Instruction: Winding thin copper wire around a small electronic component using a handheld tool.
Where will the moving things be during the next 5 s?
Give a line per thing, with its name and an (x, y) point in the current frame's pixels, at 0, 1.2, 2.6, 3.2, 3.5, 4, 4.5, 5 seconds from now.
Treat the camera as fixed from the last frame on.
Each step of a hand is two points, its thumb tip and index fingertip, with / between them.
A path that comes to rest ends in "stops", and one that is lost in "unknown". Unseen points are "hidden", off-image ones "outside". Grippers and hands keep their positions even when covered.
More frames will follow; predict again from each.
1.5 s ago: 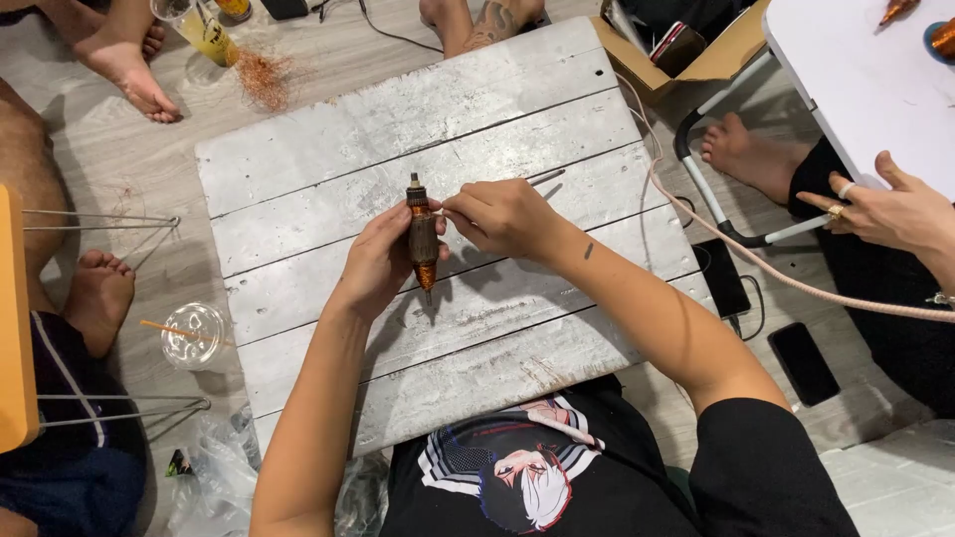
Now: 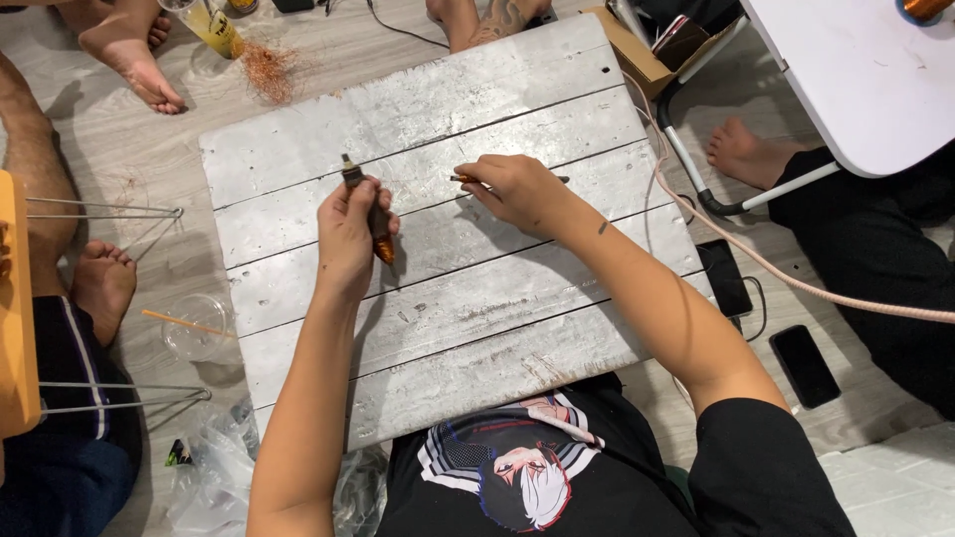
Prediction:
motor armature with copper windings: (369, 213) (194, 212) (404, 229) (441, 264) (420, 235) (423, 248) (420, 241) (408, 239)
thin metal tool wrapped in copper wire: (504, 179) (532, 147) (483, 160) stops
left hand: (367, 181)/(376, 184) (161, 180)/(176, 181) (429, 239)/(423, 220) (454, 286)/(433, 255) (443, 253)/(427, 238) (446, 269)/(438, 266) (444, 263)/(435, 273) (432, 261)/(430, 253)
right hand: (467, 184)/(460, 171) (509, 155)/(498, 148) (437, 227)/(440, 227) (441, 230)/(440, 228) (437, 237)/(434, 238) (455, 231)/(443, 228) (430, 244)/(428, 241) (445, 232)/(446, 229)

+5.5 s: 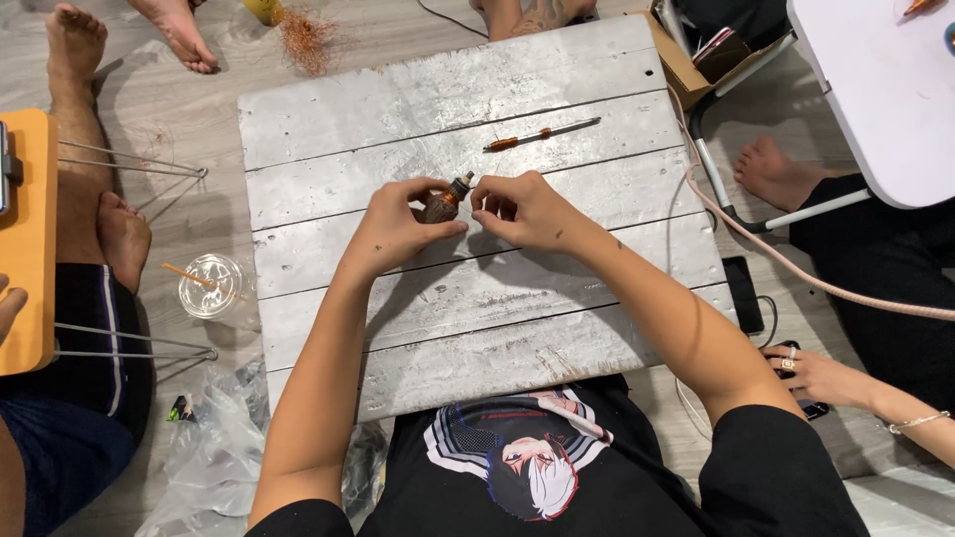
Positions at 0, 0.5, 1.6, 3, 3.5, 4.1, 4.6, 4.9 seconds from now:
motor armature with copper windings: (442, 206) (435, 200) (429, 195) (458, 241) (437, 198) (453, 232) (442, 211) (455, 245)
left hand: (462, 228)/(449, 193) (453, 221)/(438, 188) (445, 211)/(433, 190) (472, 259)/(468, 236) (454, 214)/(442, 194) (472, 250)/(461, 234) (456, 228)/(457, 211) (467, 257)/(464, 243)

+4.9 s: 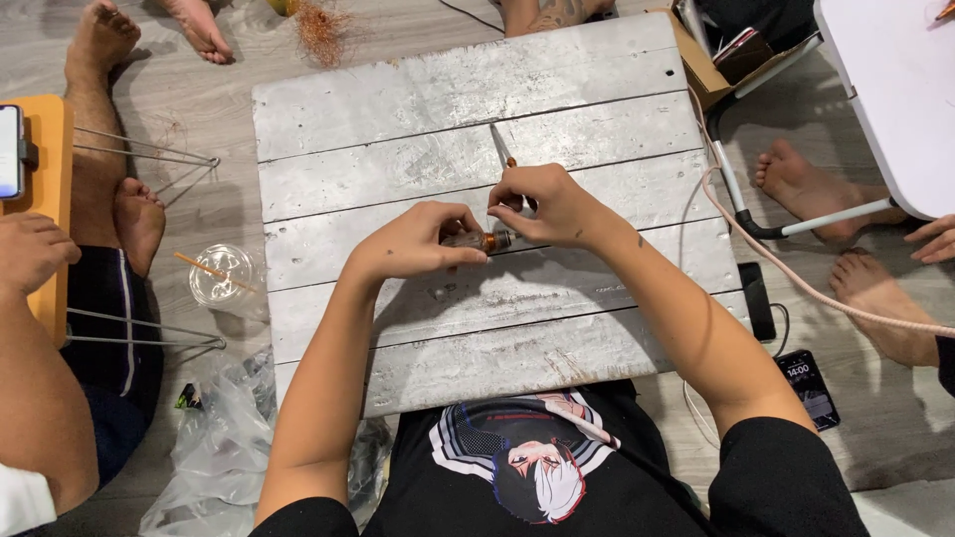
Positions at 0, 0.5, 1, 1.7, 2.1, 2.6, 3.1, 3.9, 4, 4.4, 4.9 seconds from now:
motor armature with copper windings: (469, 242) (463, 204) (460, 226) (441, 211) (387, 185) (280, 176) (244, 171) (426, 198) (439, 200) (454, 204) (464, 216)
thin metal tool wrapped in copper wire: (509, 160) (509, 160) (509, 160) (503, 167) (554, 151) (608, 142) (622, 104) (581, 137) stops
left hand: (480, 254)/(477, 240) (470, 205)/(484, 197) (472, 193)/(480, 217) (450, 181)/(468, 193) (390, 154)/(407, 160) (255, 144)/(276, 142) (217, 142)/(234, 136) (436, 183)/(449, 185) (448, 192)/(457, 197) (465, 204)/(468, 213) (479, 233)/(478, 216)
right hand: (495, 209)/(496, 209) (493, 208)/(494, 203) (485, 213)/(497, 214) (489, 219)/(484, 195) (520, 155)/(506, 131) (576, 146)/(568, 131) (614, 106)/(607, 103) (548, 148)/(538, 126) (524, 154)/(519, 146) (496, 221)/(488, 200) (503, 216)/(498, 225)

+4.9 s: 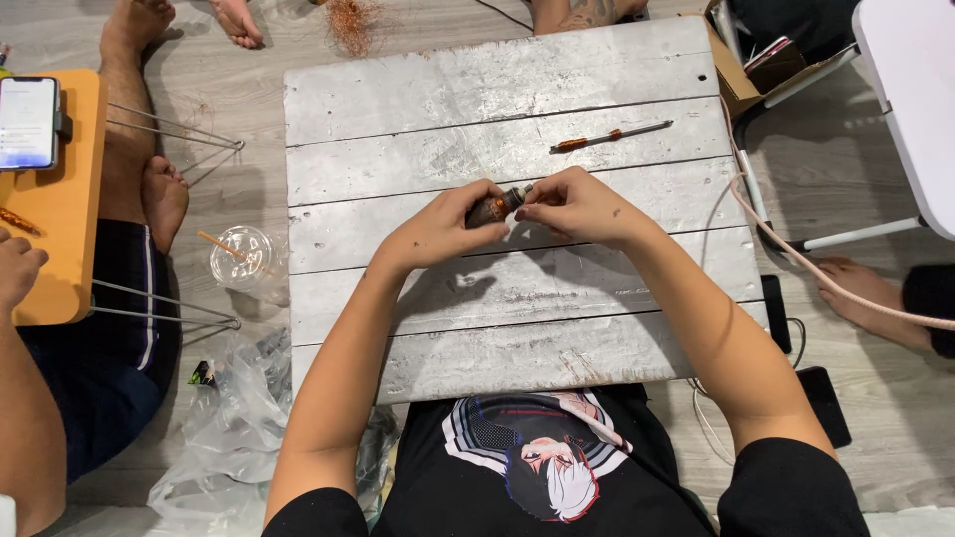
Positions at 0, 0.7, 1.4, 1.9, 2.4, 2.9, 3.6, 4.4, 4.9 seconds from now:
motor armature with copper windings: (489, 210) (489, 209) (512, 241) (488, 190) (505, 234) (485, 199) (496, 226) (504, 240) (476, 198)
left hand: (504, 228)/(503, 212) (508, 226)/(497, 201) (521, 266)/(506, 228) (502, 207)/(476, 177) (517, 250)/(502, 216) (501, 219)/(480, 183) (518, 252)/(501, 222) (517, 259)/(503, 232) (495, 217)/(476, 191)
right hand: (528, 213)/(522, 222) (522, 214)/(518, 210) (531, 201)/(528, 199) (528, 204)/(527, 202) (531, 199)/(531, 199) (532, 212)/(531, 206) (521, 212)/(518, 210) (528, 196)/(526, 194) (515, 213)/(518, 212)

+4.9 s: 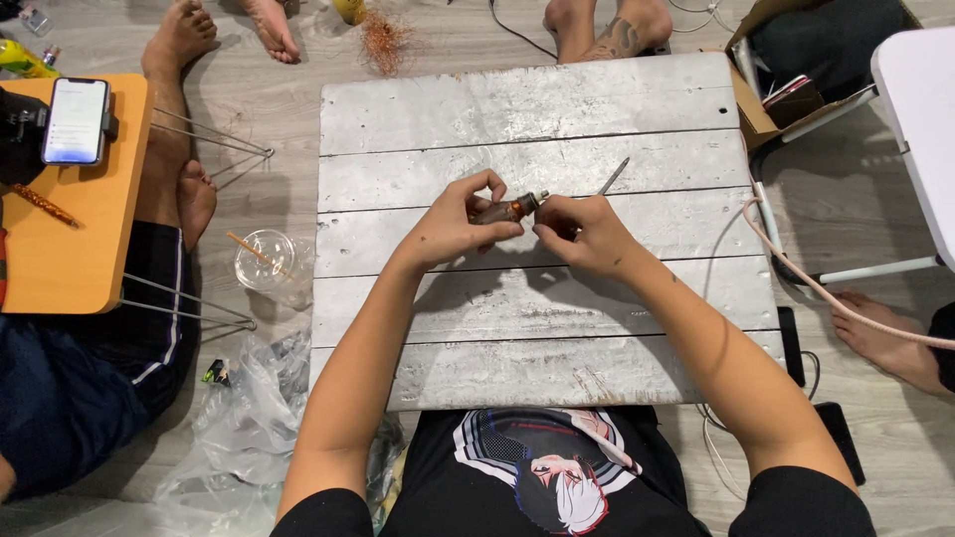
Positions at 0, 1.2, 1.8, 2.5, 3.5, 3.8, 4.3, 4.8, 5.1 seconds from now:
motor armature with copper windings: (500, 213) (507, 219) (515, 214) (510, 225) (481, 204) (454, 188) (400, 168) (371, 166) (354, 166)
thin metal tool wrapped in copper wire: (604, 189) (604, 189) (604, 189) (585, 221) (591, 200) (610, 194) (639, 172) (656, 161) (672, 155)
left hand: (517, 231)/(500, 206) (524, 236)/(520, 211) (526, 213)/(539, 207) (520, 203)/(532, 210) (482, 170)/(495, 173) (450, 153)/(462, 155) (387, 135)/(399, 135) (350, 135)/(365, 132) (329, 133)/(345, 134)
right hand: (536, 230)/(538, 229) (536, 228)/(540, 223) (542, 221)/(543, 216) (546, 219)/(545, 214) (564, 195)/(555, 184) (572, 192)/(567, 176) (615, 174)/(610, 162) (641, 162)/(635, 155) (657, 162)/(652, 155)

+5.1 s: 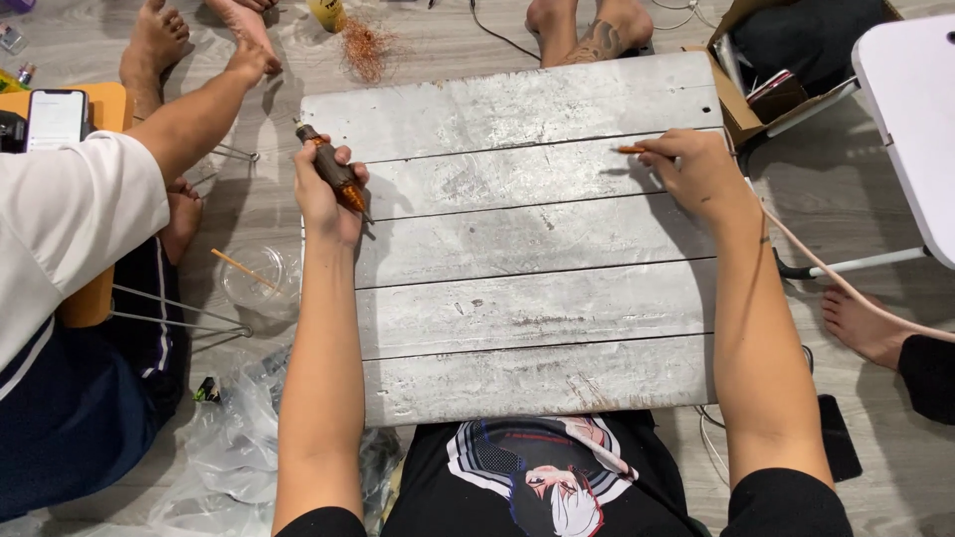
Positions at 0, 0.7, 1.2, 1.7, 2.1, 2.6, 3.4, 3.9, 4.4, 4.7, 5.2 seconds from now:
motor armature with copper windings: (333, 172) (354, 173) (416, 191) (493, 211) (494, 219) (512, 261) (495, 225) (501, 241) (499, 243) (488, 226) (493, 239)
thin metal tool wrapped in copper wire: (657, 151) (684, 129) (627, 166) stops
left hand: (305, 139)/(322, 139) (335, 142)/(350, 142) (417, 163)/(430, 164) (510, 220)/(510, 218) (510, 224)/(509, 219) (525, 288)/(524, 257) (516, 245)/(496, 213) (515, 259)/(503, 226) (515, 262)/(498, 231) (507, 245)/(485, 213) (509, 259)/(494, 226)
right hand: (642, 158)/(637, 150) (680, 128)/(677, 125) (613, 161)/(593, 161) (545, 203)/(533, 203) (532, 231)/(532, 235) (543, 231)/(541, 234) (536, 238)/(533, 237) (549, 232)/(536, 229) (532, 243)/(526, 242) (527, 239)/(524, 238) (527, 235)/(522, 234)

